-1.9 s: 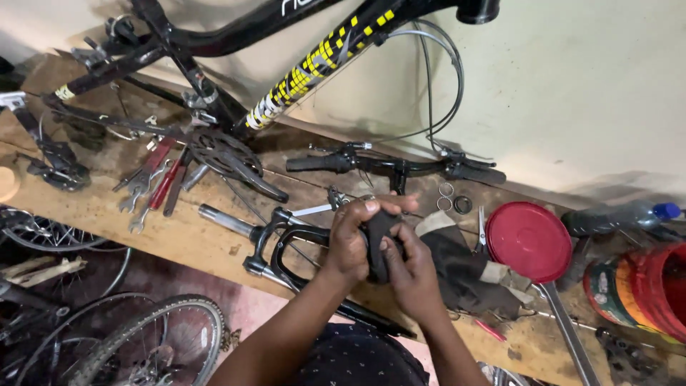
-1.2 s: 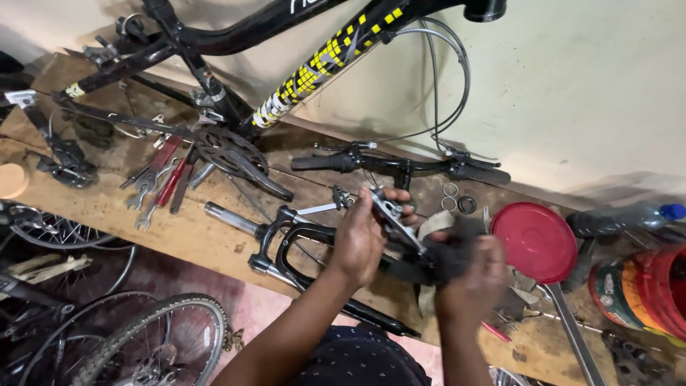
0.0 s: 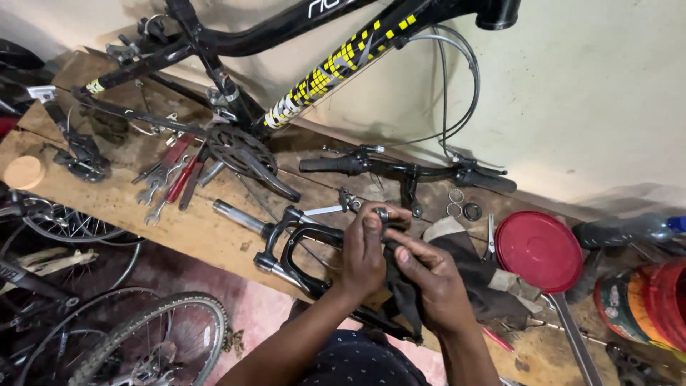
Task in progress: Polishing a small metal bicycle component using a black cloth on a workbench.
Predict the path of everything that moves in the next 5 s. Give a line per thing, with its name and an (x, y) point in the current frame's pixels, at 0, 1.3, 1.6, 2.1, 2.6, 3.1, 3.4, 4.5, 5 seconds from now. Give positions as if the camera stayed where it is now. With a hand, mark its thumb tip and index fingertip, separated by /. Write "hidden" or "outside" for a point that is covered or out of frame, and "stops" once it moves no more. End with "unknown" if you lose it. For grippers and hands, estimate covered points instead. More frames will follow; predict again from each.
small black cloth: (403, 289) (455, 243) (470, 244) (470, 259) (472, 267) (455, 253) (391, 245) (406, 276) (421, 280)
small silver metal brake arm: (381, 220) (391, 228) (388, 221) (384, 238) (390, 247) (396, 239) (415, 230) (416, 227) (418, 237)
left hand: (373, 219)/(399, 215) (415, 243)/(420, 230) (408, 226)/(406, 214) (383, 201)/(403, 229) (390, 224)/(405, 217) (408, 235)/(412, 226) (393, 208)/(420, 216) (401, 216)/(414, 226) (409, 222)/(410, 229)
right hand: (396, 254)/(386, 232) (466, 237)/(466, 239) (484, 238)/(482, 236) (512, 239)/(506, 243) (525, 244)/(515, 249) (481, 245)/(474, 245) (398, 270)/(392, 258) (403, 269)/(417, 272) (428, 247)/(426, 247)

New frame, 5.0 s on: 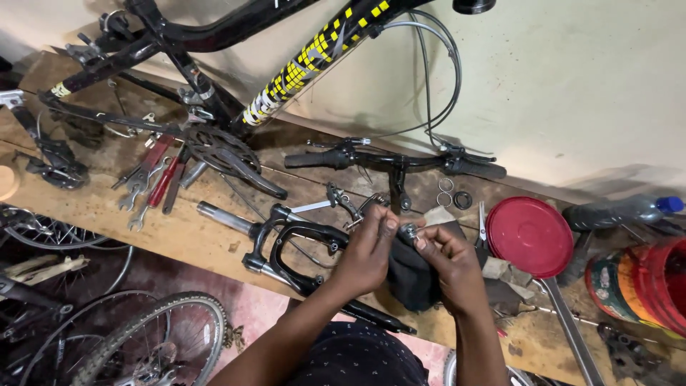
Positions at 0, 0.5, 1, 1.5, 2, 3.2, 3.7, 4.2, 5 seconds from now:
small black cloth: (411, 277) (401, 268) (400, 259) (405, 273) (410, 267) (471, 264) (445, 254) (455, 257) (447, 260)
small silver metal brake arm: (406, 233) (404, 228) (402, 228) (401, 229) (409, 239) hidden (375, 232) (390, 238) (391, 236)
left hand: (395, 219)/(397, 226) (403, 222)/(398, 231) (403, 233)/(399, 227) (386, 221)/(385, 222) (398, 232)/(395, 234) (352, 219)/(359, 221) (398, 253)/(393, 199) (419, 262)/(411, 198) (424, 256)/(408, 197)
right hand: (417, 242)/(415, 243) (409, 231)/(406, 233) (415, 228)/(413, 230) (407, 237)/(410, 240) (422, 238)/(420, 238) (521, 250)/(516, 255) (485, 249)/(487, 245) (488, 250)/(487, 252) (467, 247)/(471, 242)

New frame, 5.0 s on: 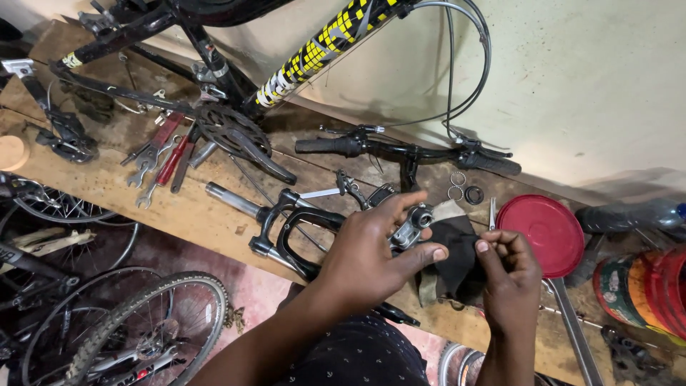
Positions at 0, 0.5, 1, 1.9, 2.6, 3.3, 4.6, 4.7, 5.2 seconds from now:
small black cloth: (459, 255) (446, 253) (435, 257) (463, 258) (452, 247) (441, 243) (412, 257) (409, 257) (407, 263)
small silver metal brake arm: (408, 228) (394, 235) (396, 228) (411, 242) (400, 228) (408, 226) (408, 209) (407, 209) (413, 204)
left hand: (444, 251)/(427, 189) (430, 245)/(432, 227) (429, 235)/(427, 236) (434, 251)/(418, 208) (405, 209)/(415, 211) (412, 214)/(418, 210) (406, 211)/(404, 210) (404, 210)/(404, 209) (408, 209)/(407, 195)
right hand: (481, 244)/(486, 239) (471, 254)/(470, 241) (448, 249)/(445, 226) (484, 239)/(487, 234) (443, 232)/(440, 230) (423, 231)/(426, 223) (419, 227)/(414, 216) (419, 222)/(412, 215) (420, 212)/(416, 221)

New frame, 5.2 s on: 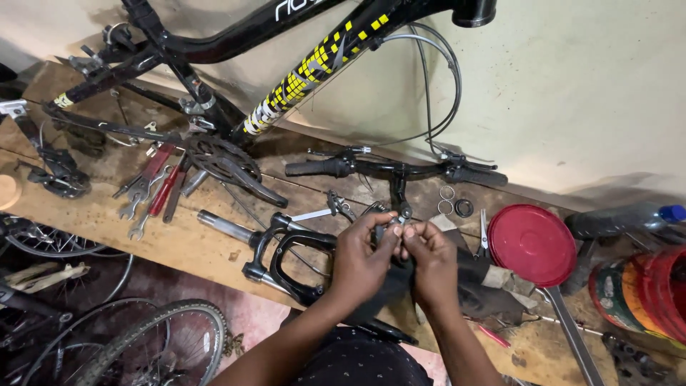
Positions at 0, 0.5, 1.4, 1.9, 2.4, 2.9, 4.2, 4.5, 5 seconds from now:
small black cloth: (397, 281) (396, 258) (419, 256) (413, 271) (402, 255) (406, 268) (394, 247) (380, 275) (405, 227)
small silver metal brake arm: (397, 223) (394, 221) (397, 229) (402, 225) (391, 220) (391, 218) (369, 210) stops
left hand: (392, 228)/(391, 214) (393, 223)/(393, 215) (396, 235)/(398, 222) (400, 233)/(397, 217) (399, 224)/(391, 209) (405, 219)/(404, 201) (388, 215)/(379, 197) stops
right hand: (406, 229)/(403, 239) (400, 233)/(405, 232) (406, 237)/(408, 237) (417, 232)/(417, 238) (403, 227)/(400, 225) (415, 225)/(405, 227) (394, 218)/(387, 224) (391, 219)/(384, 210) (395, 213)/(395, 214)

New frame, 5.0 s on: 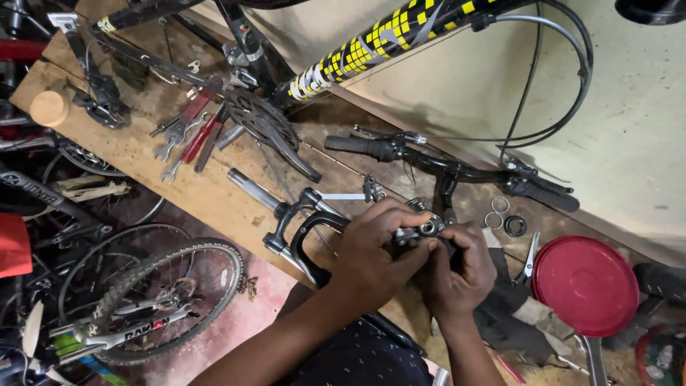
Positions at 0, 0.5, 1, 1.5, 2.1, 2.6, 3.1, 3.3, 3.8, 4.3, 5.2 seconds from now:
small black cloth: (450, 255) (418, 298) (424, 287) (431, 288) (456, 274) (426, 314) (433, 297) (470, 270) (438, 323) (450, 289) (433, 269)
small silver metal brake arm: (414, 233) (424, 245) (429, 236) (435, 239) (439, 245) (448, 254) (449, 245) (451, 244) (480, 258) (455, 224) (430, 221)
left hand: (434, 242)/(430, 218) (442, 258)/(446, 230) (442, 246)/(429, 230) (439, 252)/(445, 222) (436, 261)/(447, 218) (434, 273)/(459, 234) (443, 262)/(455, 221) (452, 261)/(458, 218) (466, 280)/(487, 233) (442, 252)/(454, 200) (411, 236)/(414, 226)
right hand: (442, 237)/(442, 236) (441, 250)/(430, 228) (443, 232)/(441, 225) (442, 250)/(430, 225) (452, 258)/(451, 240) (458, 260)/(448, 263) (452, 259)/(459, 251) (463, 251)/(462, 248) (467, 248)/(457, 235) (482, 236)/(472, 234) (434, 236)/(435, 231)

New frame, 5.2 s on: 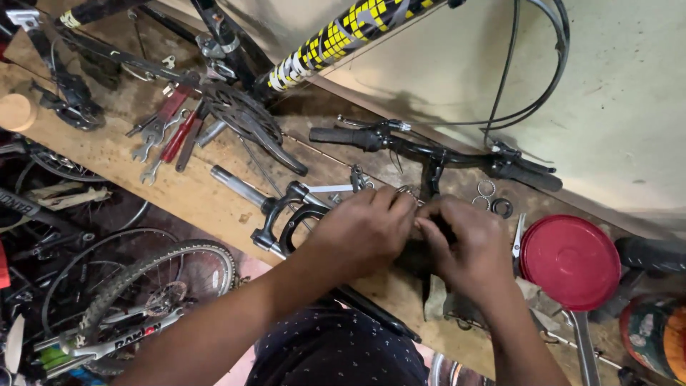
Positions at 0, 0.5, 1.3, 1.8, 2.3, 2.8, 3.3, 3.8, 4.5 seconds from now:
small black cloth: (420, 253) (410, 242) (398, 247) (407, 244) (403, 255) (402, 245) (411, 231) stops
small silver metal brake arm: (416, 206) (401, 207) (387, 214) (386, 219) (392, 215) (392, 207) (388, 211) stops
left hand: (397, 222)/(400, 212) (378, 214)/(379, 215) (389, 237)/(389, 200) (394, 229)/(395, 193) (384, 225)/(392, 193) (376, 222)/(390, 184) (385, 231)/(391, 195) (382, 232)/(392, 220) (380, 232)/(395, 219)
right hand: (419, 220)/(421, 216) (410, 251)/(407, 227) (396, 216)/(396, 216) (401, 214)/(403, 211) (414, 208)/(437, 207) (400, 221)/(427, 215) (399, 213)/(398, 206) (400, 230)/(394, 221) (394, 220)/(390, 221)

